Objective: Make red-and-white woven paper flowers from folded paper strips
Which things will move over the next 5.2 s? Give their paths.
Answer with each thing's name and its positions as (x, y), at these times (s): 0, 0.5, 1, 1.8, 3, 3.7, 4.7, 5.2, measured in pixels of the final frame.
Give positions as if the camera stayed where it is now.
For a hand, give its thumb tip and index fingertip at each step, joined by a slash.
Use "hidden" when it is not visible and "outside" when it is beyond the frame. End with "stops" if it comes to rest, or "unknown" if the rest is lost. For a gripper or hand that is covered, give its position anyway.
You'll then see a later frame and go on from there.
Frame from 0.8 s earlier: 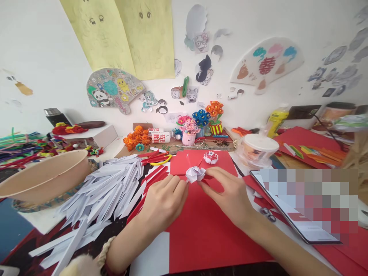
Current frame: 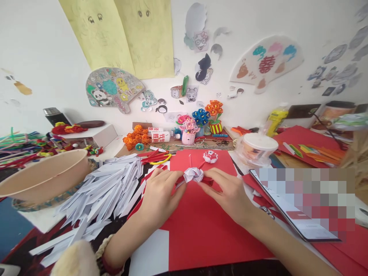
unfinished white woven paper flower with red strips: (193, 175) (192, 177) (191, 182) (191, 181) (195, 177) (196, 184) (194, 186) (196, 180)
left hand: (183, 180)/(184, 181) (195, 185)/(195, 186) (191, 180)/(188, 185) (187, 178)/(186, 188) (187, 190)/(184, 196) (194, 194)/(189, 206) (192, 198)/(192, 214) (193, 189)/(181, 178)
right hand: (202, 181)/(200, 181) (201, 187)/(197, 188) (198, 189)/(200, 198) (198, 190)/(200, 203) (205, 182)/(204, 189) (207, 187)/(206, 199) (206, 191)/(200, 192) (212, 185)/(203, 191)

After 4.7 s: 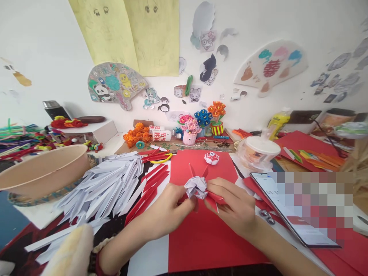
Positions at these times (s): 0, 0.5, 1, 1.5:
unfinished white woven paper flower with red strips: (196, 187) (199, 181) (194, 182) (186, 173)
left hand: (194, 200)/(194, 216) (196, 191)/(185, 179) (192, 187)/(193, 191) (188, 178)/(187, 184)
right hand: (209, 193)/(204, 194) (215, 187)/(207, 193) (203, 194)/(202, 202) (204, 197)/(202, 208)

